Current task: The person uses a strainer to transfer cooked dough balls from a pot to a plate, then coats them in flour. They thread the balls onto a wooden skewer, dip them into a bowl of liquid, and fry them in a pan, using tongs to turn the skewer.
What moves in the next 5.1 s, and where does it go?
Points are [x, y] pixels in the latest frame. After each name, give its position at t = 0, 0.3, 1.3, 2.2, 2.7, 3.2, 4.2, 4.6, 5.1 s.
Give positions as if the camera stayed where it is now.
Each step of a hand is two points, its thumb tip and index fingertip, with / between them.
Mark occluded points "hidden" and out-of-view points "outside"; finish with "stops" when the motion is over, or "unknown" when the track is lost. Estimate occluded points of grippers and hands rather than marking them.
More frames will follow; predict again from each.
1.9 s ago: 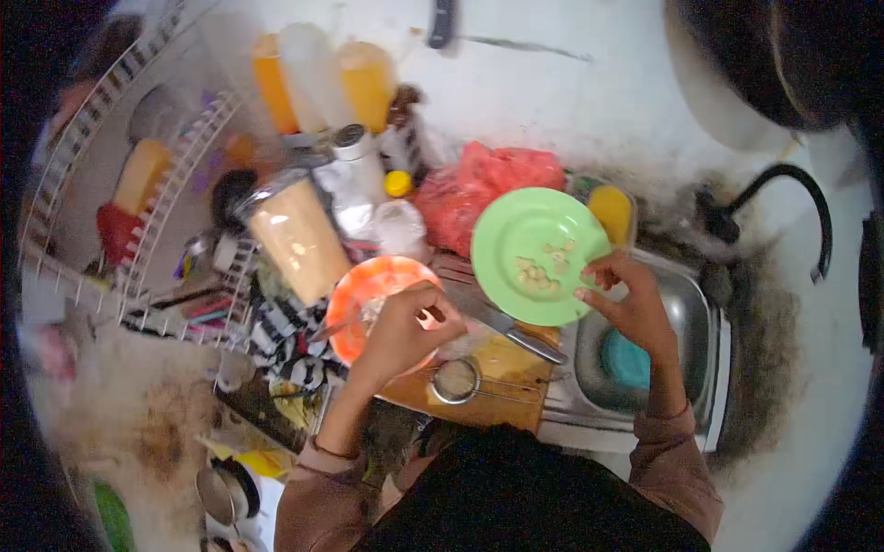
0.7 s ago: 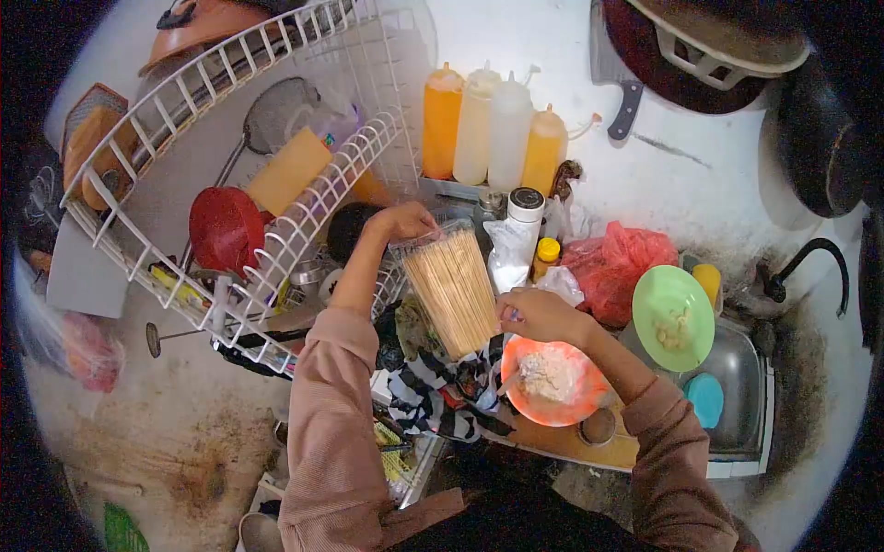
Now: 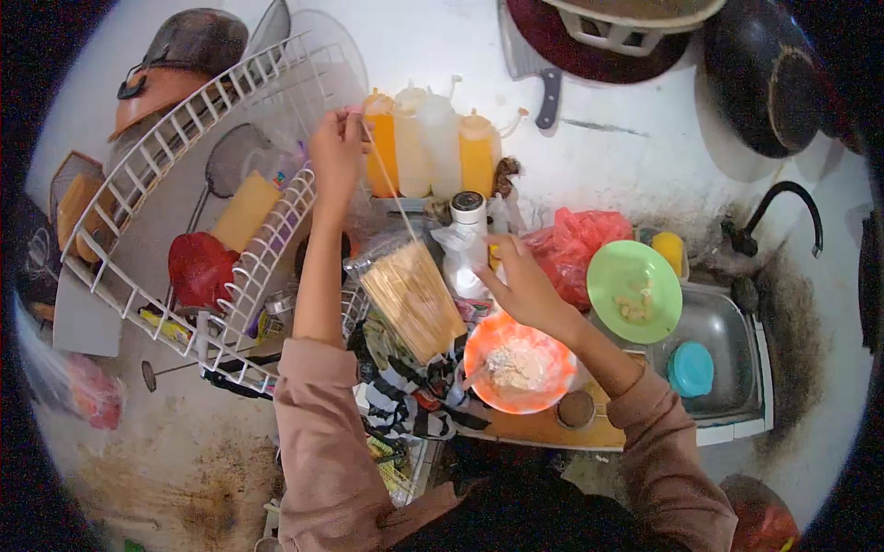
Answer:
wooden skewer: [388, 182] [505, 256] [617, 322] [615, 323] [628, 324] [639, 315] [641, 311] [644, 316] [647, 318]
left hand: [357, 109]/[361, 117] [486, 188]/[489, 186] [602, 359]/[609, 333] [598, 356]/[600, 338] [613, 358]/[615, 342] [622, 350]/[623, 336] [626, 346]/[628, 329] [628, 347]/[629, 334] [633, 344]/[635, 330]
right hand: [480, 268]/[490, 237] [516, 316]/[510, 307] [642, 288]/[644, 281] [655, 314]/[655, 307] [663, 299]/[657, 293] [670, 281]/[659, 278] [676, 272]/[660, 268] [669, 279]/[649, 287] [666, 286]/[649, 287]

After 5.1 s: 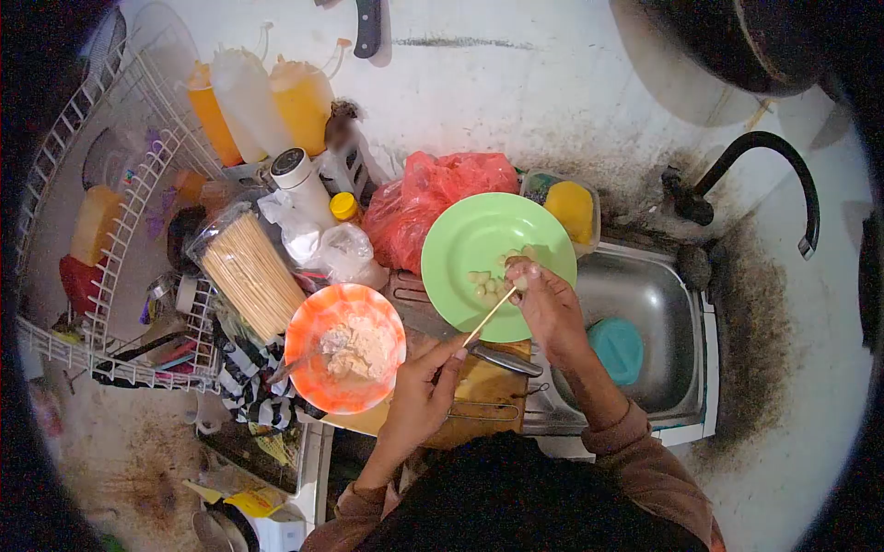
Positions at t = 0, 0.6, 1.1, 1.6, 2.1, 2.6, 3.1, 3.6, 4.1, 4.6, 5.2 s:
wooden skewer: [490, 316] [484, 305] [482, 303] [431, 302] [437, 311] [478, 275] [475, 273] [471, 258] [469, 274] [472, 264] [483, 237]
pale dough ball: [521, 282] [509, 269] [482, 300] [436, 294] [444, 307] [487, 272] [484, 270] [479, 255] [476, 273] [479, 263] [489, 237]
left hand: [460, 355]/[469, 332] [455, 351]/[468, 334] [454, 349]/[466, 330] [412, 349]/[413, 340] [397, 339]/[391, 336] [441, 299]/[437, 289] [443, 292]/[432, 290] [437, 277]/[427, 277] [437, 291]/[427, 292] [445, 278]/[428, 279] [457, 245]/[449, 248]
right hand: [527, 269]/[501, 269] [563, 292]/[510, 255] [524, 327]/[483, 294] [541, 270]/[541, 260] [546, 255]/[545, 244] [552, 254]/[555, 241] [552, 256]/[555, 243] unknown

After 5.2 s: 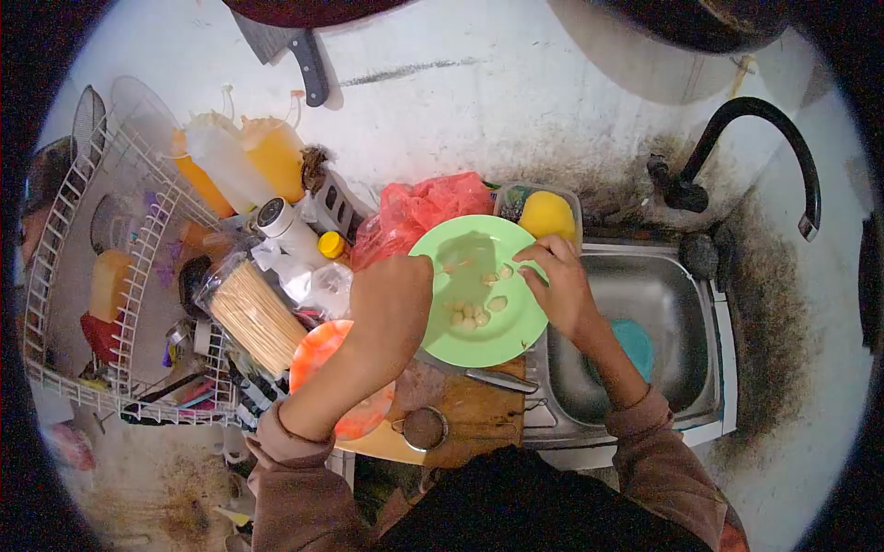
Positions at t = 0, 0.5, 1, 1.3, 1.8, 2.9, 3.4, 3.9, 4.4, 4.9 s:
wooden skewer: [443, 269] [435, 261] [450, 336] [448, 334] [451, 335] [454, 339] [458, 332] [383, 341] [394, 337] [411, 357]
pale dough ball: [449, 268] [443, 255] [452, 332] [450, 331] [453, 330] [458, 332] [458, 332] [388, 330] [396, 333] [418, 353]
pale dough ball: [466, 262] [474, 235] [479, 294] [477, 290] [482, 292] [479, 303] [463, 321] [391, 320] [400, 322] [428, 347]
left hand: [417, 281]/[412, 284] [396, 295]/[388, 293] [421, 381]/[420, 373] [419, 381]/[421, 372] [419, 379]/[421, 372] [426, 381]/[427, 375] [427, 380]/[429, 375] [364, 380]/[368, 376] [371, 382]/[374, 377] [375, 385]/[374, 378]
right hand: [528, 273]/[523, 259] [529, 268]/[528, 255] [498, 275]/[479, 269] [490, 288]/[477, 283] [484, 293]/[474, 288] [477, 304]/[465, 297] [465, 324]/[450, 312] [475, 297]/[468, 282] [440, 290]/[439, 279] [490, 308]/[482, 293]

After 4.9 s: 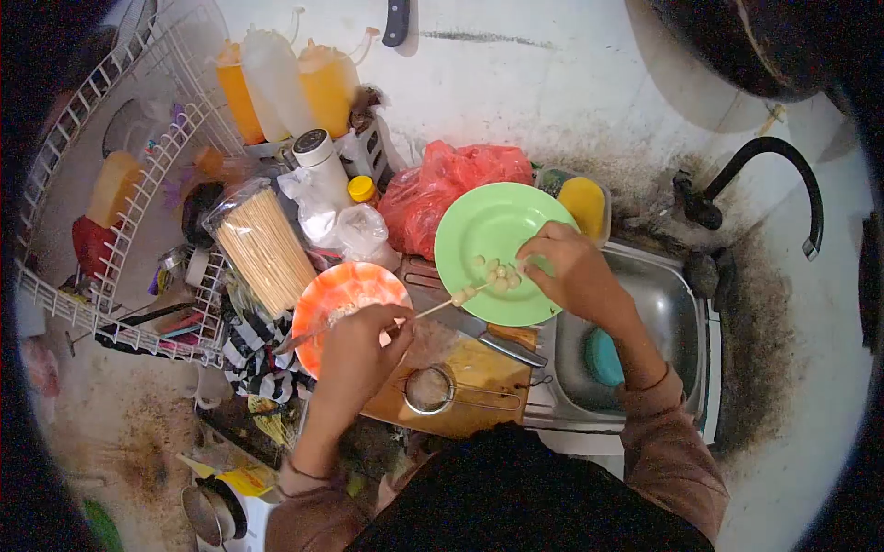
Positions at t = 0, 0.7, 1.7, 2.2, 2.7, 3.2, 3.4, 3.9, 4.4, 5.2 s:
wooden skewer: [450, 301] [497, 273] [508, 271] [520, 274] [527, 263] [507, 266] [505, 270] [508, 275] [498, 263] [495, 234]
pale dough ball: [459, 298] [510, 273] [515, 272] [524, 277] [540, 263] [515, 262] [511, 266] [516, 269] [504, 258] [503, 237]
pale dough ball: [470, 293] [519, 271] [524, 272] [533, 276] [551, 264] [526, 254] [523, 260] [528, 260] [517, 249] [515, 239]
pale dough ball: hidden hidden hidden hidden [562, 264] [561, 241] [554, 245] [548, 253] [527, 241] [525, 238]
left hand: [407, 325]/[406, 319] [457, 286]/[446, 286] [467, 277]/[464, 270] [487, 280]/[479, 274] [490, 269]/[490, 260] [457, 295]/[462, 286] [456, 303]/[462, 295] [463, 307]/[468, 299] [451, 301]/[452, 285] [442, 230]/[452, 220]
right hand: [533, 266]/[529, 250] [573, 255]/[585, 232] [578, 255]/[586, 233] [578, 254]/[587, 231] [576, 253]/[587, 231] [573, 236]/[553, 229] [560, 236]/[540, 232] [549, 246]/[530, 242] [553, 254]/[576, 200] [579, 253]/[581, 259]

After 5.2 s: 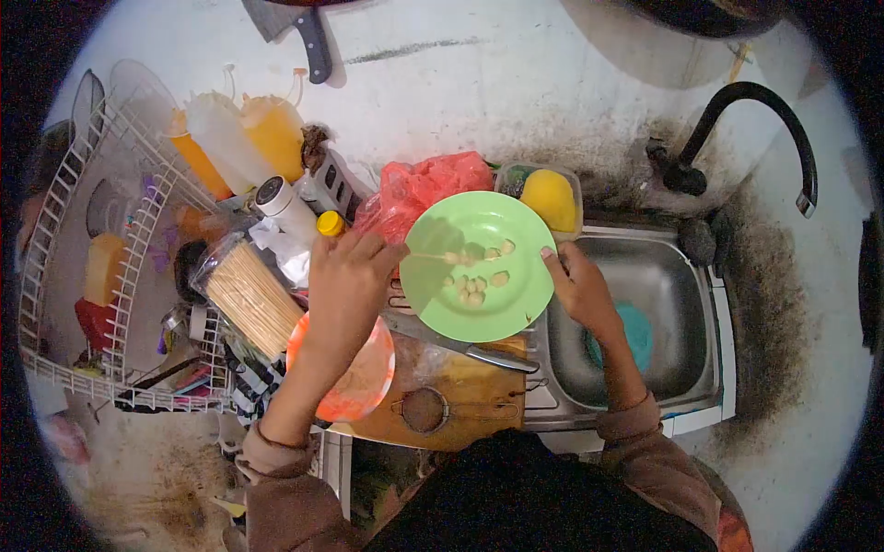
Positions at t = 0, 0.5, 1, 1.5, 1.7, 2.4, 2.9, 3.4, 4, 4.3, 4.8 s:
wooden skewer: [443, 257] [469, 241] [465, 233] [472, 239] [474, 241] [469, 237] [447, 275] [471, 267] [500, 258] [498, 260] [494, 266]
pale dough ball: [452, 258] [477, 244] [473, 235] [478, 242] [480, 244] [476, 238] [454, 271] [478, 265] [508, 255] [504, 258] [499, 263]
pale dough ball: [466, 258] [488, 248] [483, 239] [487, 245] [489, 247] [488, 240] [468, 266] [494, 259] [521, 251] [517, 251] [513, 258]
pale dough ball: [475, 255] [497, 252] [489, 241] [494, 247] [496, 250] [500, 242] [482, 263] [508, 255] [537, 247] [533, 249] [529, 255]
pale dough ball: [507, 247] [507, 247] [507, 247] [507, 247] [507, 247] [507, 247] [495, 260] [525, 249] [544, 240] stops
left hand: [388, 264]/[397, 252] [418, 238]/[427, 229] [412, 235]/[423, 218] [420, 236]/[432, 227] [423, 239]/[432, 231] [416, 239]/[422, 228] [396, 298]/[401, 288] [419, 291]/[425, 283] [449, 281]/[452, 272] [446, 282]/[450, 274] [442, 291]/[446, 283]
right hand: [546, 253]/[553, 257] [546, 250]/[545, 255] [545, 253]/[546, 254] [545, 252]/[546, 253] [545, 253]/[546, 252] [549, 251]/[552, 250] [500, 277]/[505, 242] [535, 264]/[536, 248] [628, 274]/[635, 263] [616, 272]/[608, 263] [595, 281]/[592, 258]

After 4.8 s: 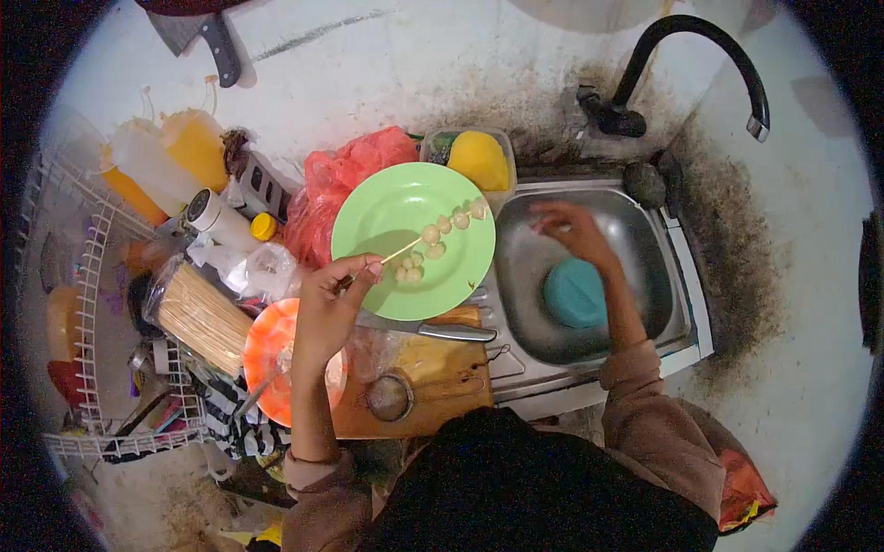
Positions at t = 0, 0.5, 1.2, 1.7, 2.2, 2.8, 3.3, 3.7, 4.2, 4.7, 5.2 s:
wooden skewer: [424, 237] [422, 233] [432, 240] [415, 231] [397, 230] [428, 243] [430, 246] [416, 243] [303, 350] outside outside
pale dough ball: [430, 233] [429, 226] [438, 233] [420, 224] [401, 222] [434, 236] [434, 239] [420, 236] [301, 339] outside outside
pale dough ball: [443, 225] [441, 217] [450, 223] [430, 212] [411, 208] [444, 224] [445, 226] [428, 222] [297, 326] outside outside
pale dough ball: [460, 219] [455, 210] [465, 215] [445, 202] [424, 195] [456, 211] [455, 213] [436, 209] [293, 313] outside outside
pale dough ball: [478, 208] [473, 197] [480, 201] [461, 188] [437, 177] [471, 194] [471, 200] [449, 195] [323, 276] [283, 524] outside
left hand: [374, 273]/[378, 263] [376, 271]/[381, 264] [386, 279]/[392, 269] [377, 274]/[384, 267] [364, 276]/[372, 270] [388, 290]/[400, 285] [394, 292]/[407, 287] [383, 295]/[399, 289] [308, 409]/[323, 394] outside outside
right hand: [541, 237]/[534, 214] [540, 232]/[535, 214] [495, 216]/[496, 201] [588, 213]/[578, 164] [558, 228]/[548, 209] [473, 197]/[457, 184] [465, 203]/[449, 196] [479, 191]/[465, 147] [364, 325]/[358, 299] outside/[304, 540] outside

